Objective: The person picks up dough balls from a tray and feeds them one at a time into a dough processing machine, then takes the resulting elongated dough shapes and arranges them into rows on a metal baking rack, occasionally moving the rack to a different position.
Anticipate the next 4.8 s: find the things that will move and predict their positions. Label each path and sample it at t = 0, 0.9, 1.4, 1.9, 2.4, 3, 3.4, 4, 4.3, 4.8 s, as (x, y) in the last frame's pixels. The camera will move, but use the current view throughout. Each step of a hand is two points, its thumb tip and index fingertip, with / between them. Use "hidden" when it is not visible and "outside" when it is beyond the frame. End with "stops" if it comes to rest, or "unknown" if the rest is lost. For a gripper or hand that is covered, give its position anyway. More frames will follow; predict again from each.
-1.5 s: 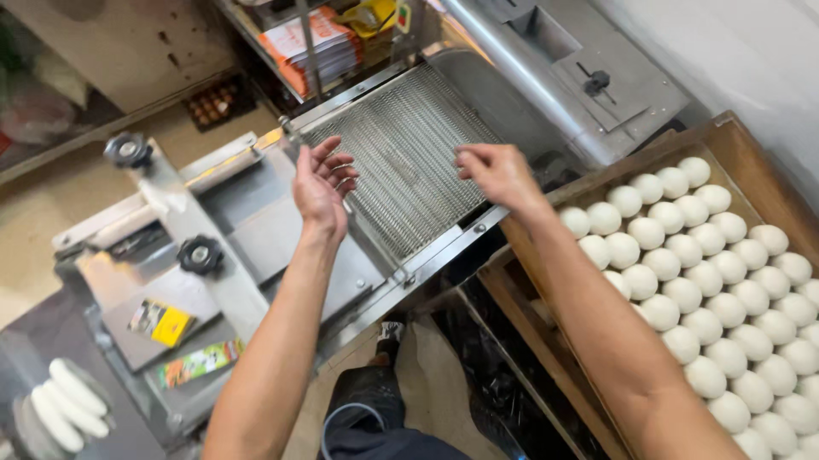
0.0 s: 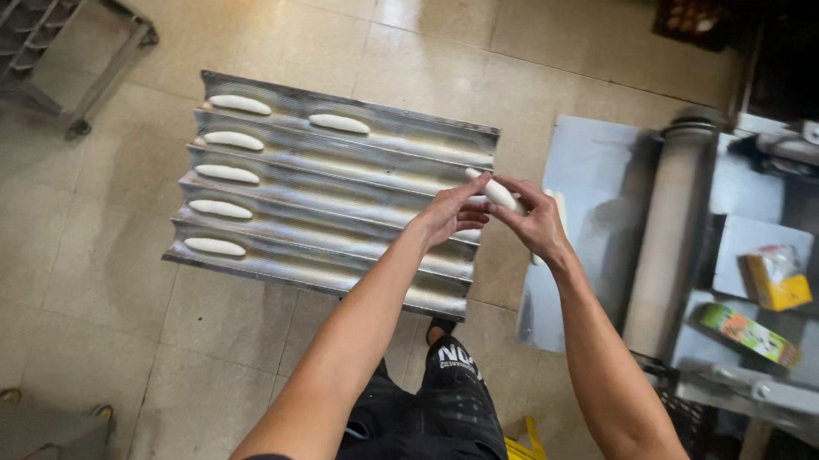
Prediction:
elongated dough roll: (495, 192) (329, 124) stops
elongated dough roll: hidden hidden (578, 183) (485, 144) (442, 120) (426, 110) stops
elongated dough roll: hidden hidden hidden (617, 198) (617, 198) (583, 196) (544, 180) (433, 152) (427, 145) (427, 145)
left hand: (480, 179)/(488, 197) (316, 137)/(308, 137) (466, 186)/(470, 184) (479, 151)/(483, 152) (429, 125)/(424, 132) (484, 164)/(486, 164) (507, 178)/(507, 170) (424, 154)/(419, 160) (414, 154)/(400, 157) (488, 179)/(489, 180)
right hand: (493, 206)/(498, 178) (410, 159)/(410, 150) (573, 201)/(594, 205) (501, 160)/(496, 165) (457, 130)/(466, 122) (576, 202)/(597, 207) (554, 185)/(543, 190) (447, 159)/(455, 155) (503, 157)/(505, 154) (560, 193)/(585, 190)

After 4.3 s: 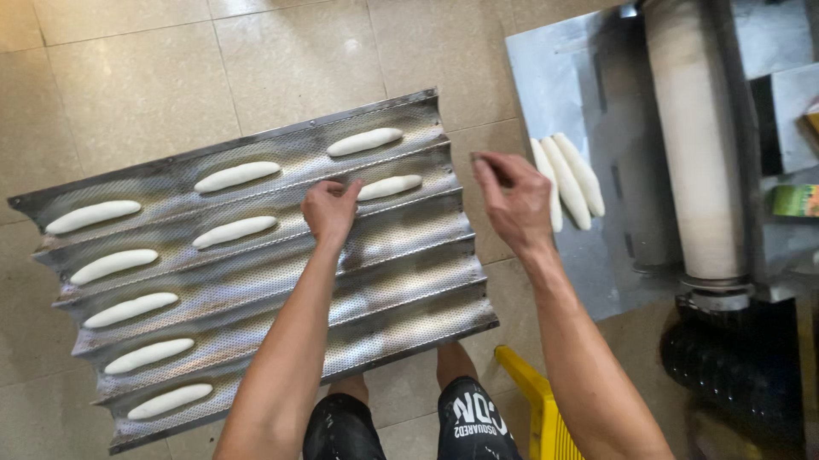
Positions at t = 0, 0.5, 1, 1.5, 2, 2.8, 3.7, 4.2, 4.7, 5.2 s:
elongated dough roll: (580, 174) (586, 185) (398, 262) (212, 244) (242, 291) stops
elongated dough roll: (566, 183) (566, 183) (566, 183) (544, 188) (525, 193) (444, 270) (391, 242) stops
elongated dough roll: (548, 181) (548, 181) (548, 181) (548, 181) (548, 181) (548, 181) (525, 191) (512, 242) (282, 268) (306, 280)
left hand: (362, 181)/(346, 189) (470, 200)/(468, 195) (383, 230)/(388, 225) (223, 220)/(216, 224) (342, 229)/(339, 220) (427, 246)/(434, 241) (382, 228)/(372, 229) (454, 237)/(450, 206) (273, 255)/(277, 252) (301, 244)/(296, 241)
right hand: (481, 170)/(481, 161) (564, 192)/(591, 176) (423, 228)/(416, 243) (260, 233)/(260, 214) (540, 212)/(552, 175) (469, 253)/(457, 242) (527, 216)/(536, 187) (551, 241)/(514, 222) (302, 271)/(305, 248) (419, 254)/(419, 234)

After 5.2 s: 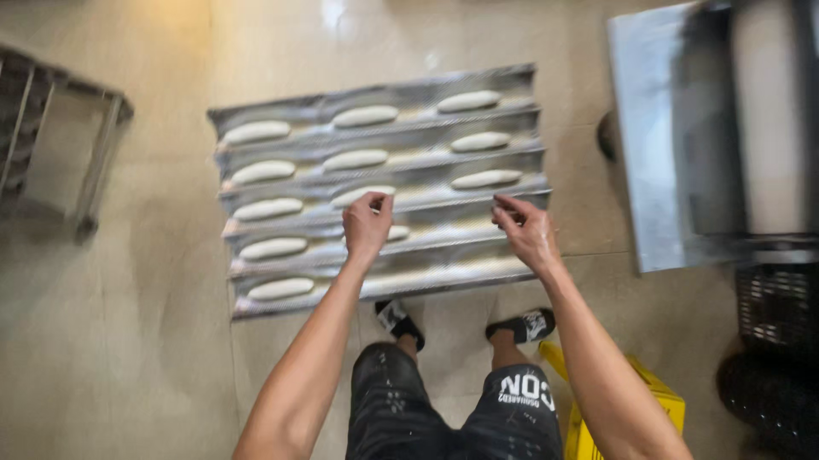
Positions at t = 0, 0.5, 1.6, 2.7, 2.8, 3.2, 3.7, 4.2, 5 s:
left hand: (391, 197)/(385, 198) outside outside outside outside outside outside outside outside
right hand: (496, 208)/(495, 194) outside outside outside outside outside outside outside outside

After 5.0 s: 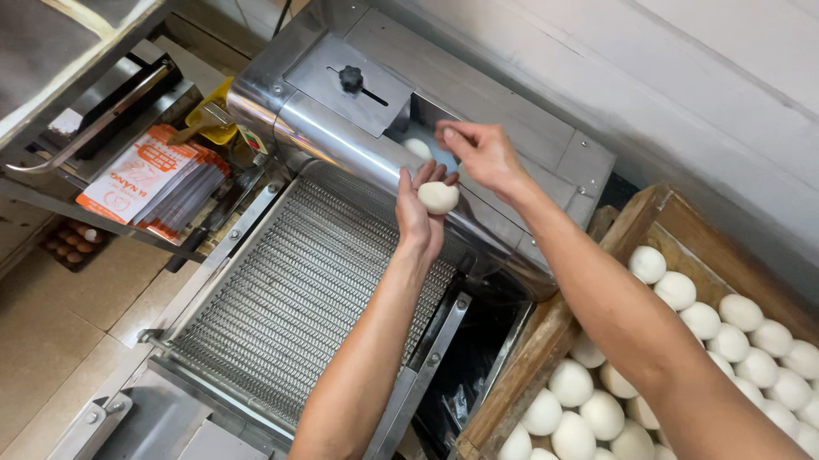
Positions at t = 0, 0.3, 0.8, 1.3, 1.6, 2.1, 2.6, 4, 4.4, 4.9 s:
round dough ball: (439, 197) (440, 151) hidden hidden hidden hidden hidden hidden hidden hidden
round dough ball: (741, 312) (741, 312) (741, 312) (741, 312) (782, 286) (691, 276) (579, 264) (433, 165) (409, 146) hidden
round dough ball: (772, 336) (772, 336) (772, 336) (772, 336) (772, 336) (728, 287) (627, 230) (401, 142) hidden hidden
round dough ball: hidden hidden hidden outside outside outside (678, 244) hidden hidden hidden
left hand: (400, 170)/(435, 160) (400, 172)/(421, 160) (604, 200)/(599, 180) (691, 266)/(685, 229) (741, 269)/(727, 235) (696, 275)/(682, 252) (607, 212)/(583, 183) (391, 161)/(421, 143) (359, 212)/(382, 189) (167, 361)/(215, 328)
right hand: (443, 133)/(439, 120) (432, 159)/(440, 136) (634, 173)/(624, 162) outside outside outside (679, 227)/(655, 209) (435, 169)/(436, 144) (428, 116)/(431, 100) (402, 281)/(387, 259)

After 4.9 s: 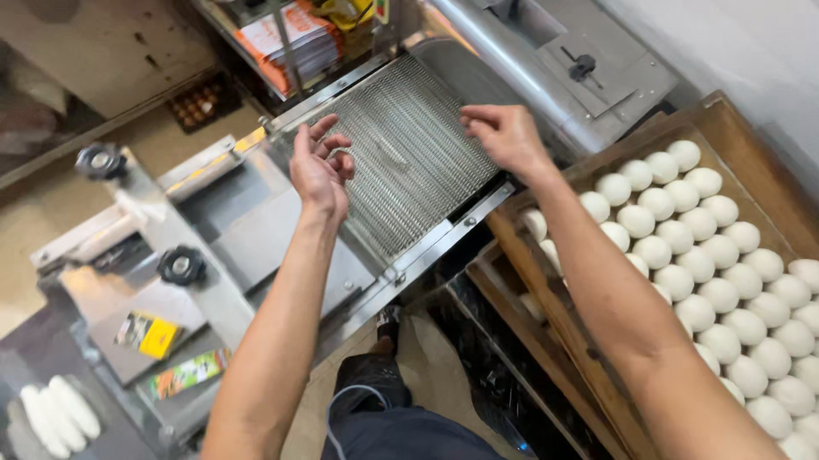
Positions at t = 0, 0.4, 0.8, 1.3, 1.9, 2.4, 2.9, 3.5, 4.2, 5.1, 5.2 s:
elongated dough roll: hidden hidden (155, 393) (126, 413) outside outside stops
elongated dough roll: hidden hidden hidden hidden hidden (26, 439) (81, 401) outside outside stops
left hand: (300, 127)/(332, 122) (42, 376)/(89, 345) outside outside outside outside outside outside outside outside outside
right hand: (475, 125)/(466, 109) (229, 329)/(224, 318) (166, 394)/(177, 386) (132, 416)/(144, 378) outside outside (125, 385)/(143, 371) outside outside outside outside

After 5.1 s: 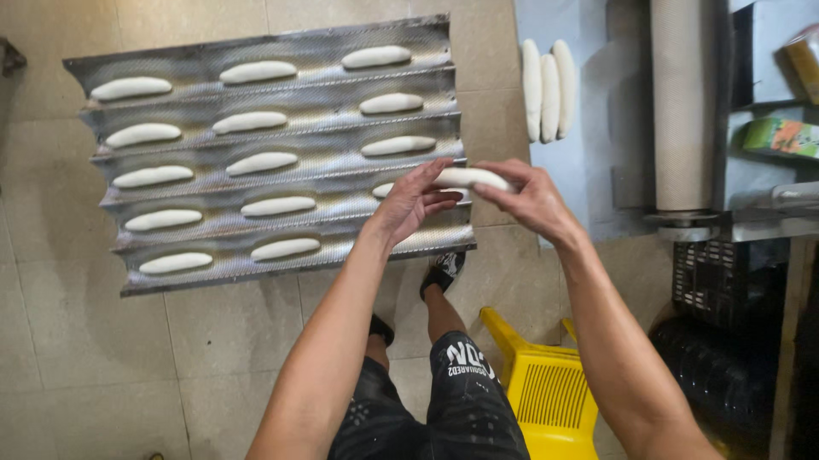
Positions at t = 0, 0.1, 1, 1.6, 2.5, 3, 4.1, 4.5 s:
elongated dough roll: (471, 179) (444, 196) (388, 288) hidden hidden hidden hidden hidden
perforated metal baguette tray: hidden hidden hidden hidden hidden outside (81, 108) (177, 145)
left hand: (437, 171)/(450, 168) (418, 183)/(428, 184) (207, 224)/(226, 217) outside outside outside (77, 219)/(89, 222) (174, 256)/(185, 254)
right hand: (479, 190)/(477, 167) (451, 205)/(447, 181) (293, 206)/(296, 197) outside outside outside (294, 138)/(302, 155) (339, 163)/(346, 174)

